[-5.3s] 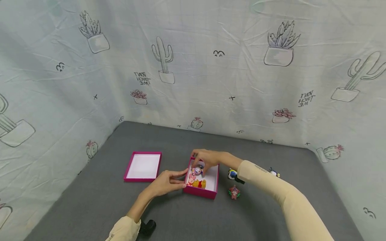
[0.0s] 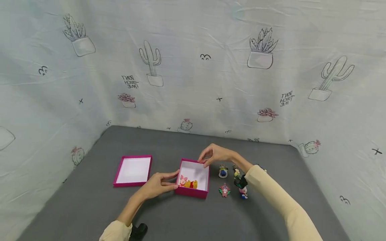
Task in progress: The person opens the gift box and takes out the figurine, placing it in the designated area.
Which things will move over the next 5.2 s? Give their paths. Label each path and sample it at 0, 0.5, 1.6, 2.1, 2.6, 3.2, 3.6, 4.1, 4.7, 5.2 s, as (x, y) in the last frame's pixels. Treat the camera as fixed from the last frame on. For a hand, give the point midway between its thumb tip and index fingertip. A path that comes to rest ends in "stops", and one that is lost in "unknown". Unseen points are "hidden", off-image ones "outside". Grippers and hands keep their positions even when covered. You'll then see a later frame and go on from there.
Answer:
yellow Winnie the Pooh figurine: (191, 184) (191, 184) (191, 184) (191, 184) (191, 184) (191, 184) (191, 188) (191, 183) (194, 170) (204, 169)
right hand: (200, 166) (186, 173) (194, 167) (191, 177) (189, 186) (189, 189) (191, 190) (190, 184) (196, 173) (201, 172)

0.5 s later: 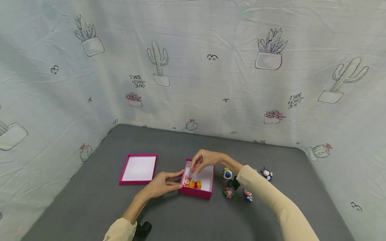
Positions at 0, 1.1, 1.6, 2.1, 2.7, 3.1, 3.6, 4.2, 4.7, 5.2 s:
yellow Winnie the Pooh figurine: (195, 185) (195, 185) (195, 185) (195, 185) (195, 185) (196, 188) (195, 183) (199, 170) (208, 169) (239, 180)
right hand: (191, 173) (199, 167) (195, 177) (194, 186) (194, 189) (195, 190) (195, 185) (201, 174) (206, 172) (237, 183)

